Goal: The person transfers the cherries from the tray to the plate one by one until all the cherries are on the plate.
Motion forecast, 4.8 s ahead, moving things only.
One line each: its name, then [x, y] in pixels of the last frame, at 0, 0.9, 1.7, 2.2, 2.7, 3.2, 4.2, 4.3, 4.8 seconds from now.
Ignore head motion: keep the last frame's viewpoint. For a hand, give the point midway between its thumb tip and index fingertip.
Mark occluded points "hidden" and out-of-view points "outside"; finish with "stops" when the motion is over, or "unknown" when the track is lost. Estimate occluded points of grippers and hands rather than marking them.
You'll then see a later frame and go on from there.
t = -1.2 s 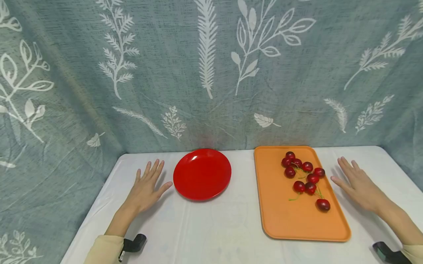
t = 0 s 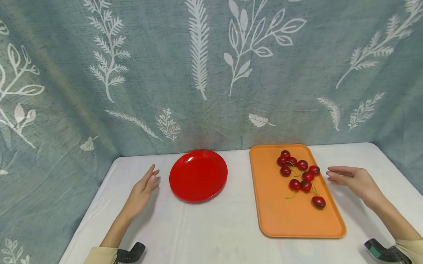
red cherry with stem: [308, 176] [308, 176] [308, 176] [307, 177] [308, 174] [302, 165] [263, 148] [258, 147] [231, 152]
left hand: [150, 169] [159, 178] [162, 179] stops
right hand: [316, 170] [307, 181] [302, 183] [301, 183] [303, 180] [294, 171] [258, 156] [253, 155] [227, 159]

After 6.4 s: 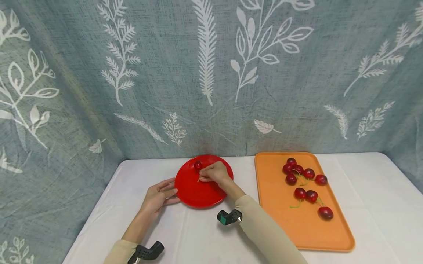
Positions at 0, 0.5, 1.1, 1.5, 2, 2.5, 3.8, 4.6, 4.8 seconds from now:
red cherry with stem: [198, 166] [198, 167] [191, 171] stops
right hand: [193, 170] [193, 170] [194, 171] [201, 166] [219, 167] [244, 164] [290, 171] [290, 176] [290, 176]

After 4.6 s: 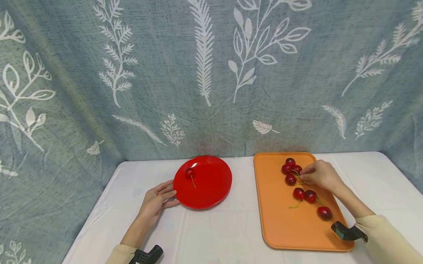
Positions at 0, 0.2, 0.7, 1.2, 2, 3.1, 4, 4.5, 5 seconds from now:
red cherry with stem: [290, 180] [290, 180] [287, 178] [275, 168] [247, 166] [210, 167] [194, 168] stops
right hand: [289, 176] [289, 177] [286, 174] [276, 167] [248, 165] [210, 165] [195, 168] stops

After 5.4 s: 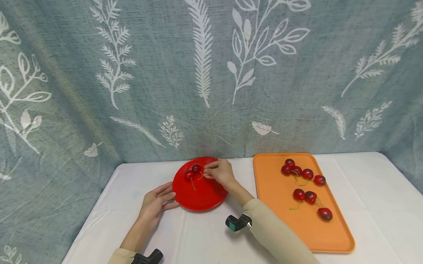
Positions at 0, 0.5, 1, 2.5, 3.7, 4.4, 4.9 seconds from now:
red cherry with stem: [299, 194] [299, 194] [299, 194] [299, 194] [300, 191] [294, 192] [283, 180]
right hand: [197, 168] [200, 161] [214, 155] [277, 179] [290, 201] [292, 197] [281, 186]

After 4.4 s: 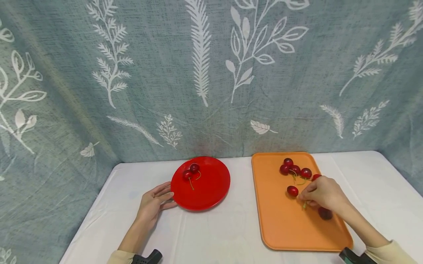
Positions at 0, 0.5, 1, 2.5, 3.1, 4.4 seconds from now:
red cherry with stem: [292, 191] [281, 179] [267, 170] [213, 162] [205, 164] [209, 166]
right hand: [291, 196] [279, 185] [265, 175] [211, 166] [201, 169] [205, 169]

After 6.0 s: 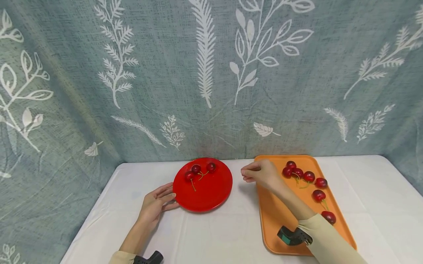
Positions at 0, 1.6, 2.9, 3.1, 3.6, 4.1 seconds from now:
red cherry with stem: [329, 217] [329, 217] [328, 217] [326, 215] [322, 211] [318, 206]
right hand: [233, 170] [294, 186] [311, 206] unknown

